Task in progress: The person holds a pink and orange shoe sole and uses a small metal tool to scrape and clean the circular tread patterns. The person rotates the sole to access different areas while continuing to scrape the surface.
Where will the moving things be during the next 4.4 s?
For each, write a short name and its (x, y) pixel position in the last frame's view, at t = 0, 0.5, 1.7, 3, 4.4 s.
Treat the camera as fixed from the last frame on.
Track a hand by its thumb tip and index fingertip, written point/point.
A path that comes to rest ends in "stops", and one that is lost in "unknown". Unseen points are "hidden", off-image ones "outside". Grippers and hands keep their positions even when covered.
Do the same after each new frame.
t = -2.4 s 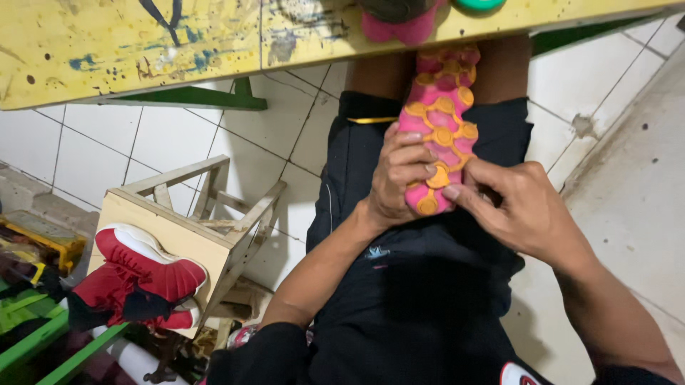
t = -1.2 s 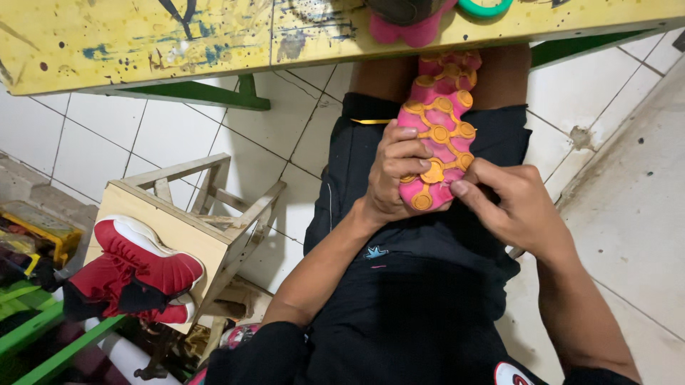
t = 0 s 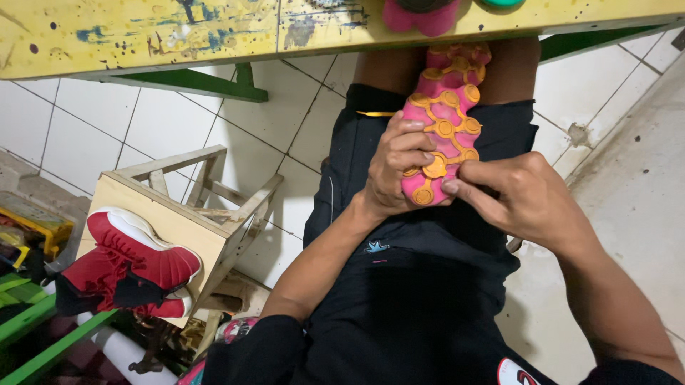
left hand: (454, 200)/(426, 161) (459, 205)/(430, 162) (459, 189)/(438, 160) (443, 189)/(436, 167) (448, 191)/(427, 152)
right hand: (449, 184)/(481, 197) (451, 179)/(490, 197) (453, 193)/(476, 205) (438, 167)/(441, 175) (443, 185)/(431, 180)

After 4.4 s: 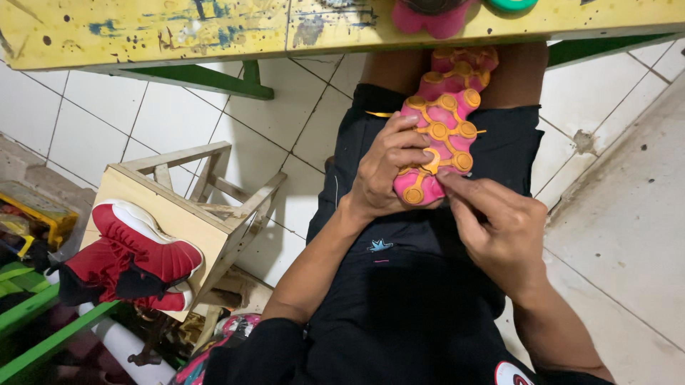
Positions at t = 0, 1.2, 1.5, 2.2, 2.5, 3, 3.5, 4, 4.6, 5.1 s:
left hand: (452, 194)/(432, 154) (441, 205)/(423, 154) (450, 196)/(430, 157) (441, 203)/(424, 160) (444, 204)/(426, 163) (450, 193)/(435, 158) (450, 196)/(434, 159) (446, 193)/(426, 152) (445, 186)/(424, 149) (450, 199)/(433, 153)
right hand: (447, 188)/(435, 182) (446, 187)/(437, 176) (448, 182)/(441, 173) (448, 192)/(439, 181) (448, 192)/(441, 182) (437, 185)/(449, 188) (446, 186)/(454, 190) (437, 184)/(442, 191) (434, 183)/(448, 191) (438, 183)/(465, 198)

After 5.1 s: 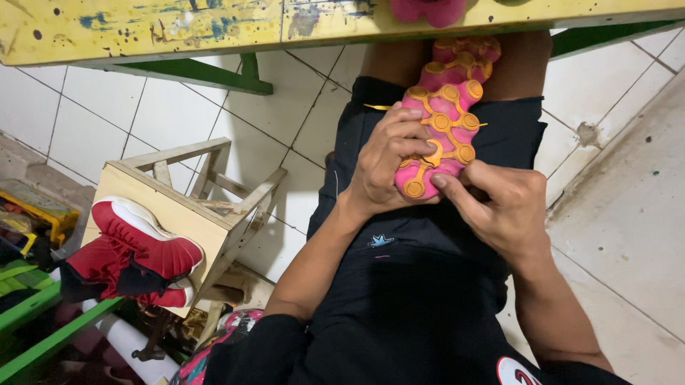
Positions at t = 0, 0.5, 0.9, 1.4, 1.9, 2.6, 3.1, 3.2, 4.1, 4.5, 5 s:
small metal awl with wooden handle: hidden (472, 192) (486, 210) (496, 200) hidden hidden hidden hidden hidden hidden hidden
left hand: (451, 192)/(434, 146) (454, 188)/(434, 145) (469, 184)/(458, 159) (473, 190)/(461, 161) (460, 183)/(435, 146) (450, 190)/(422, 141) (447, 185)/(417, 141) (445, 185)/(416, 141) (443, 193)/(416, 140) (442, 194)/(417, 141) (442, 184)/(412, 139)
right hand: (439, 177)/(467, 192) (437, 188)/(455, 180) (459, 191)/(460, 185) (459, 195)/(462, 191) (462, 183)/(464, 181) (449, 177)/(465, 190) (446, 169)/(474, 190) (443, 172)/(468, 189) (432, 172)/(472, 190) (426, 174)/(473, 188) (454, 176)/(442, 166)

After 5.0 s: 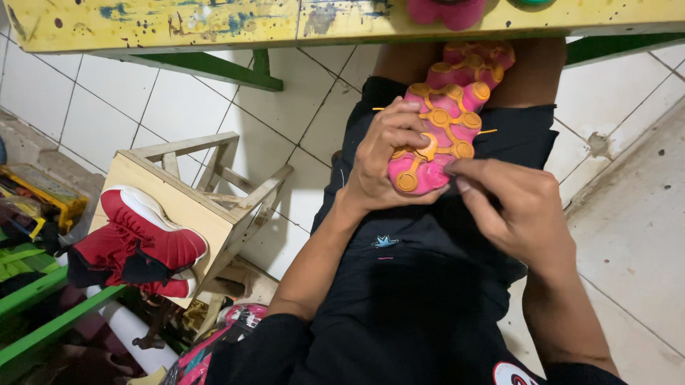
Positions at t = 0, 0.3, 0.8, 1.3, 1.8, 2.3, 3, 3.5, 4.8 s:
pink and orange soled shoe: (445, 120) (442, 145) (429, 219) (431, 232) (432, 237) (427, 259) (410, 296) (415, 269) (443, 259)
left hand: (450, 188)/(422, 142) (441, 217)/(422, 152) (429, 131)/(462, 177) (447, 150)/(477, 193) (448, 154)/(479, 195) (444, 173)/(473, 213) (425, 217)/(458, 249) (424, 178)/(457, 210) (461, 166)/(485, 190)
right hand: (462, 180)/(450, 170) (467, 205)/(450, 195) (463, 198)/(460, 195) (481, 219)/(467, 205) (483, 219)/(467, 201) (465, 233)/(459, 207) (456, 266)/(443, 238) (463, 233)/(453, 215) (498, 218)/(476, 203)

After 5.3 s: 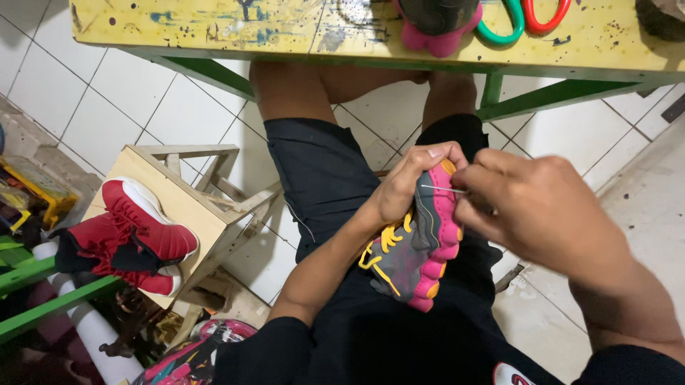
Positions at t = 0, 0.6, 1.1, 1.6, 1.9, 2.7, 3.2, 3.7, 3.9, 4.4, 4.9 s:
pink and orange soled shoe: (420, 236) (405, 225) (404, 213) (410, 199) (414, 204) (409, 199) (409, 202) (404, 204) (403, 204) (407, 209) (410, 215)
small metal awl with wooden handle: (454, 190) (460, 193) (453, 191) (446, 189) (443, 194) (466, 186) (479, 181) (482, 184) (480, 180) (466, 186) (452, 192)
left hand: (443, 148)/(459, 182) (398, 155)/(429, 175) (402, 141)/(433, 175) (419, 120)/(447, 167) (432, 126)/(453, 172) (411, 126)/(445, 156) (411, 129)/(433, 163) (425, 193)/(428, 174) (408, 181)/(417, 172) (429, 182)/(426, 176) (432, 183)/(430, 181)
right hand: (456, 204)/(458, 184) (455, 196)/(457, 191) (442, 213)/(432, 205) (447, 196)/(435, 187) (453, 208)/(447, 193) (476, 171)/(469, 169) (444, 187)/(450, 159) (441, 174)/(456, 166) (445, 176)/(459, 169) (444, 163)/(446, 158) (459, 172)/(450, 167)

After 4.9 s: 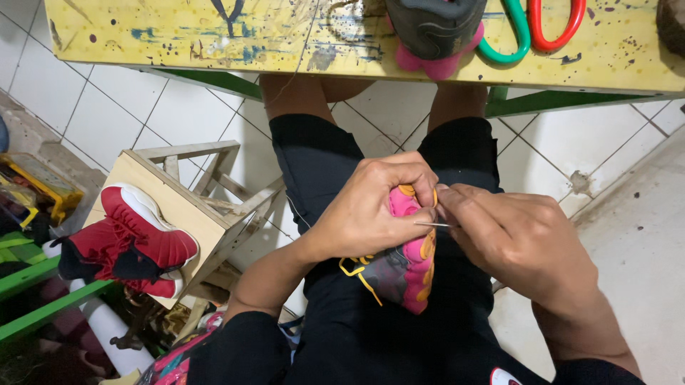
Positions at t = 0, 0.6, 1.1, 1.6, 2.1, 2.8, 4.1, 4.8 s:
pink and orange soled shoe: (404, 250) (403, 249) (405, 247) (405, 243) (403, 236) (406, 235) (409, 239) (417, 243)
small metal awl with wooden handle: (447, 226) (441, 224) (482, 187) (489, 172) (480, 191) (467, 218) hidden hidden
left hand: (427, 216)/(425, 215) (433, 216)/(425, 213) (431, 215)/(430, 213) (431, 211)/(430, 207) (426, 197)/(415, 196) (399, 220)/(422, 144) (415, 242)/(428, 135) (428, 242)/(439, 137)
right hand: (456, 205)/(447, 198) (435, 214)/(448, 202) (449, 193)/(452, 208) (469, 184)/(462, 195) (501, 182)/(498, 197) (427, 214)/(431, 187) (451, 225)/(433, 202) (455, 219)/(449, 206)

